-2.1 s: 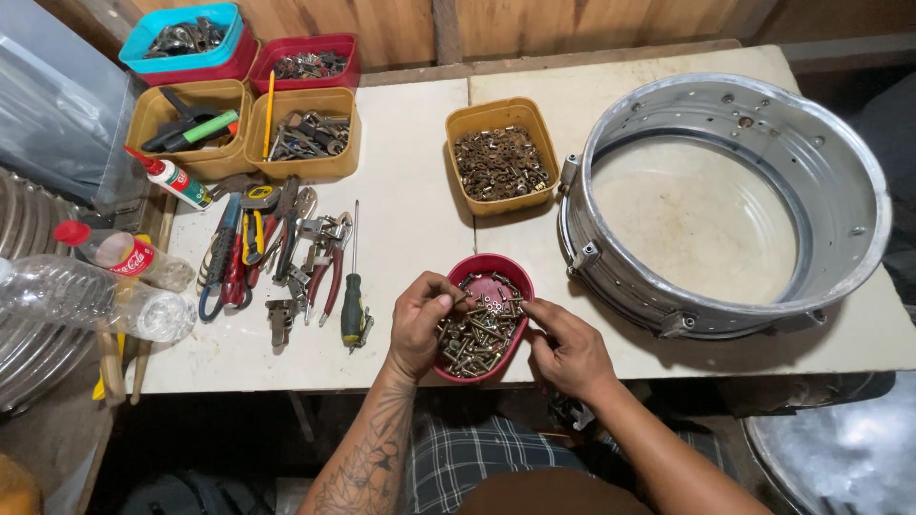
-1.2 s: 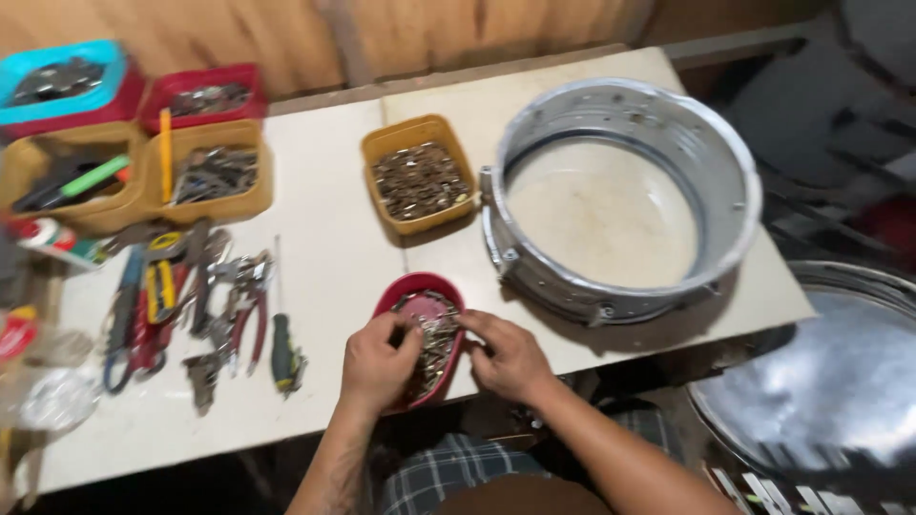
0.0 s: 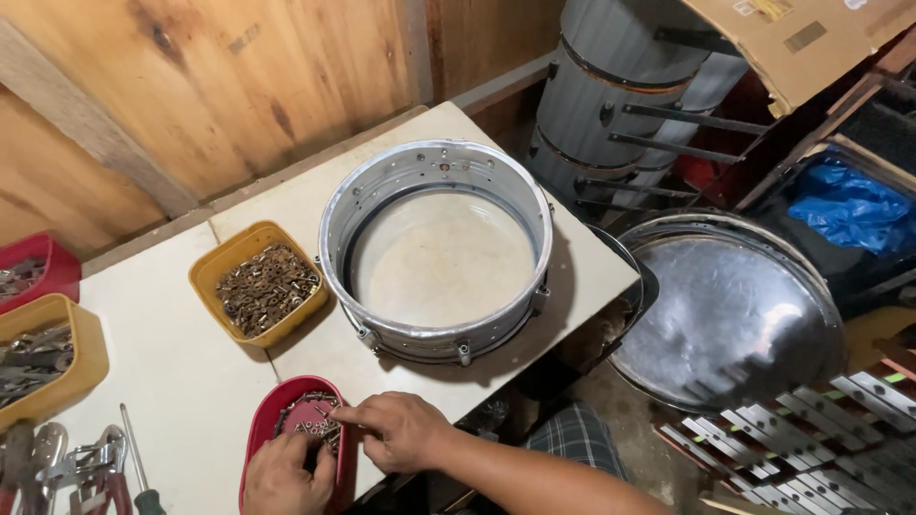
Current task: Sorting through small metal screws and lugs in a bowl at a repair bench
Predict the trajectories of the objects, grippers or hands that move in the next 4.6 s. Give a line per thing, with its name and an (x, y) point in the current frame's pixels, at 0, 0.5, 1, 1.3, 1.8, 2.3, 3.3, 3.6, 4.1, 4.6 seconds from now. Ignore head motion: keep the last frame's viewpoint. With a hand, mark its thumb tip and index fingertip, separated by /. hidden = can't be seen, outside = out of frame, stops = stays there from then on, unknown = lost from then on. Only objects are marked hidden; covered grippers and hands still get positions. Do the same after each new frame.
red oval plastic bowl: (298, 436) (299, 439) (300, 440) (300, 441) (300, 441) (304, 459) (292, 458) (298, 452) (293, 459) (289, 460)
bunch of silver screws: (315, 428) (317, 428) (322, 424) (324, 423) (320, 421) (326, 441) (322, 439) (328, 432) (322, 441) (321, 449)
left hand: (322, 444)/(318, 441) (325, 445)/(320, 443) (334, 445)/(318, 416) (343, 445)/(327, 405) (335, 439)/(312, 437) (335, 462)/(325, 428) (319, 471)/(316, 404) (322, 441)/(305, 395) (325, 453)/(299, 424) (292, 445)/(286, 420)
right hand: (372, 436)/(331, 412) (373, 438)/(334, 414) (373, 438)/(336, 414) (375, 437)/(338, 414) (373, 436)/(337, 414) (372, 443)/(336, 422) (347, 492)/(322, 466) (348, 483)/(336, 443) (351, 447)/(336, 421) (340, 493)/(332, 444)

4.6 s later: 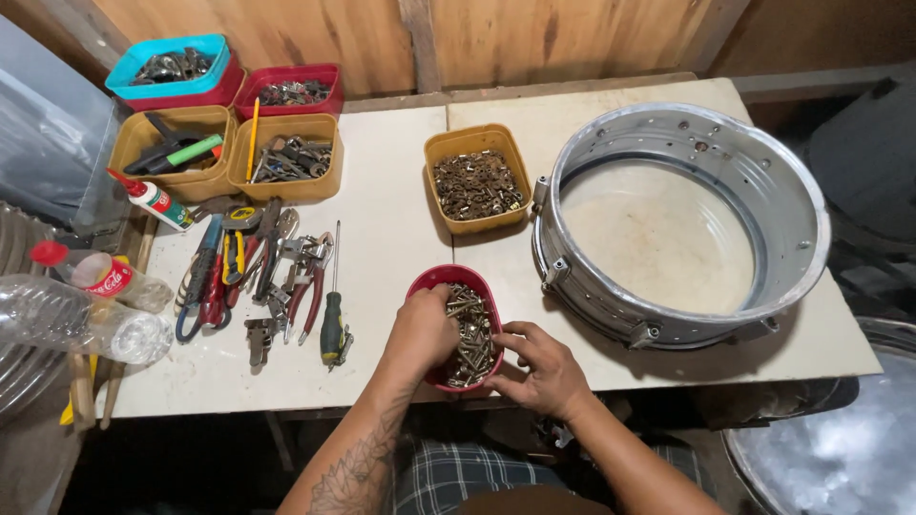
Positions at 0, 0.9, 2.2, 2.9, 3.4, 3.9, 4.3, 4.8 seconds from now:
left hand: (451, 321)/(450, 298) (483, 355)/(478, 301) (458, 331)/(468, 324) (455, 334)/(475, 328) (455, 334)/(466, 337) (452, 334)/(475, 313) (453, 332)/(457, 330) (463, 340)/(451, 330)
right hand: (481, 380)/(492, 338) (487, 367)/(491, 336) (491, 363)/(492, 337) (516, 351)/(495, 338) stops

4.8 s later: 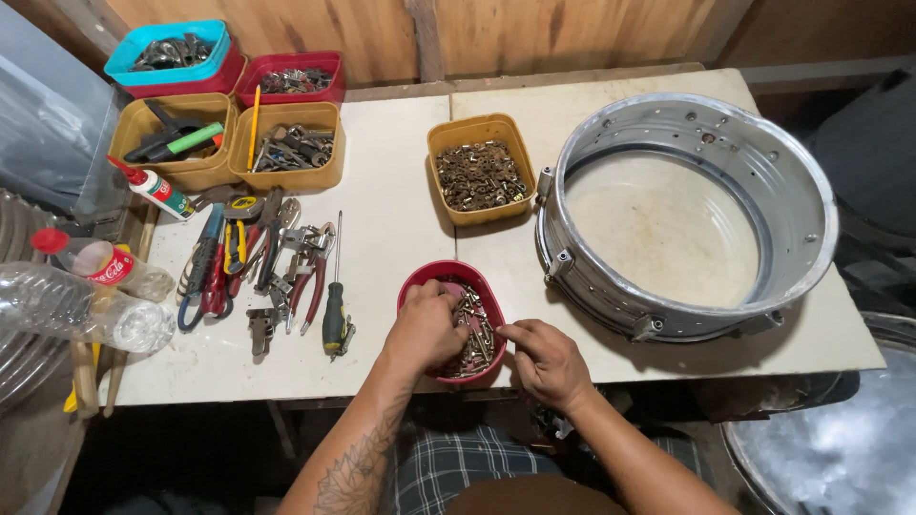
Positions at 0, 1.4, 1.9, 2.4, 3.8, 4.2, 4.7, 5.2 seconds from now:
bunch of silver screws: (474, 338) (475, 337) (474, 329) (472, 327) (463, 336) (466, 333) (468, 323) (458, 329)
left hand: (466, 331)/(454, 322) (491, 334)/(477, 302) (487, 348)/(468, 299) (465, 319)/(460, 293) (437, 309)/(452, 307) (464, 359)/(467, 320) (452, 329)/(457, 304) (441, 310)/(435, 292)

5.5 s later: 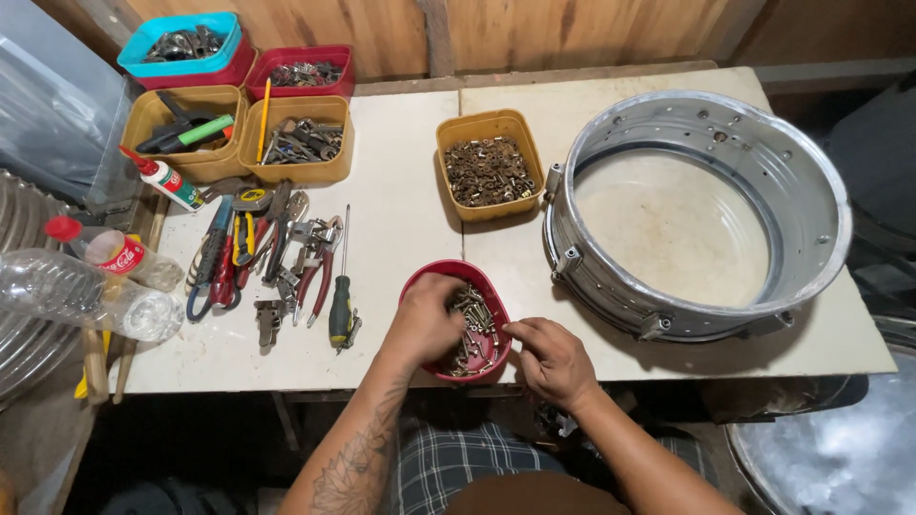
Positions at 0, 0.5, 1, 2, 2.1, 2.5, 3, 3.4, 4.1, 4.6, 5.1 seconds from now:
left hand: (459, 324)/(462, 287) (455, 317)/(457, 298) (449, 306)/(450, 292) (443, 297)/(449, 283) (441, 299)/(449, 283) (440, 310)/(454, 286) (443, 308)/(456, 293) (443, 307)/(455, 292) (459, 314)/(459, 292) (485, 347)/(474, 296) (466, 333)/(473, 307)

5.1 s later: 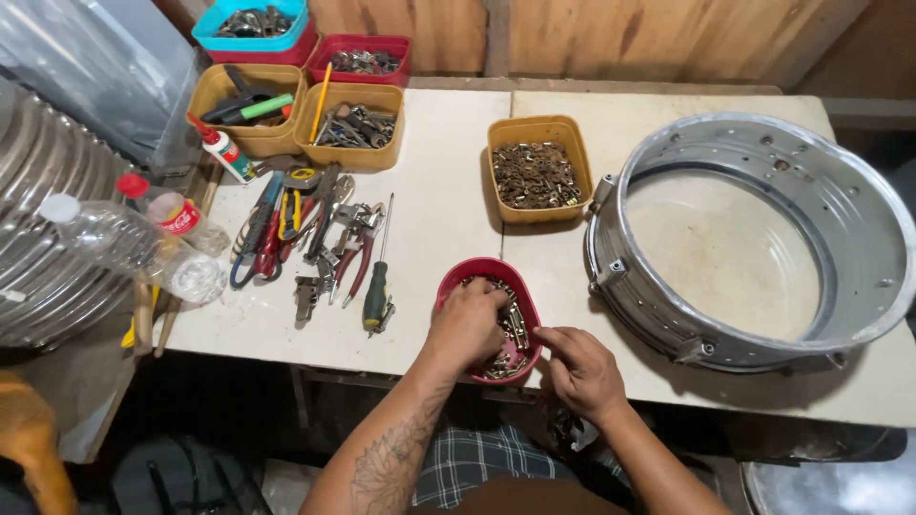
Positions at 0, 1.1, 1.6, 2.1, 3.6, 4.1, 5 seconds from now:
left hand: (497, 332)/(506, 307) (523, 344)/(510, 296) (517, 349)/(511, 294) (490, 323)/(511, 302) (487, 322)/(503, 301) (489, 323)/(507, 304) (507, 307)/(503, 295)

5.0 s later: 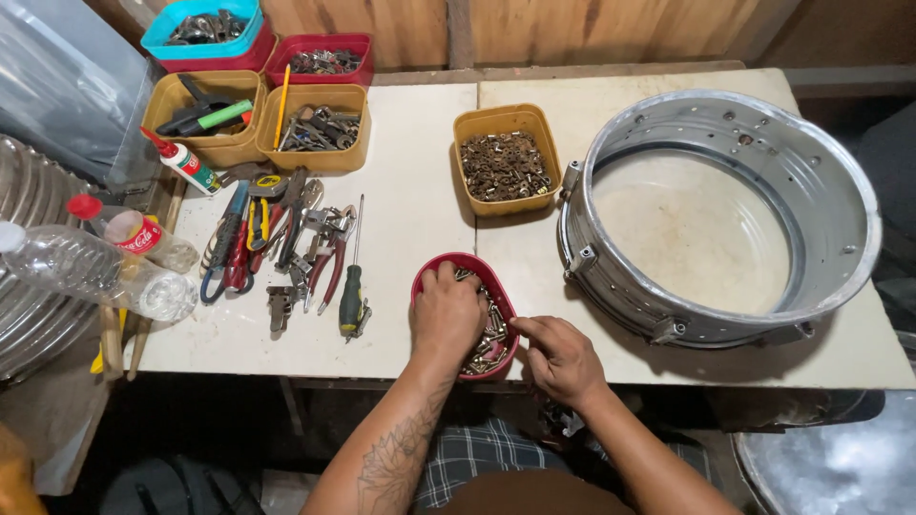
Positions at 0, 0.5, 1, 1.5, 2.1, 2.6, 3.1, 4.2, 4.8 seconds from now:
bunch of silver screws: (488, 330) (487, 333) (477, 331) (485, 338) (485, 337) (482, 339) (484, 341) (483, 350) (489, 349)
left hand: (482, 301)/(478, 289) (481, 308)/(480, 297) (461, 301)/(462, 291) (483, 312)/(481, 304) (482, 300)/(478, 305) (475, 317)/(480, 303) (481, 321)/(480, 308) (491, 308)/(485, 300) (493, 303)/(484, 294)

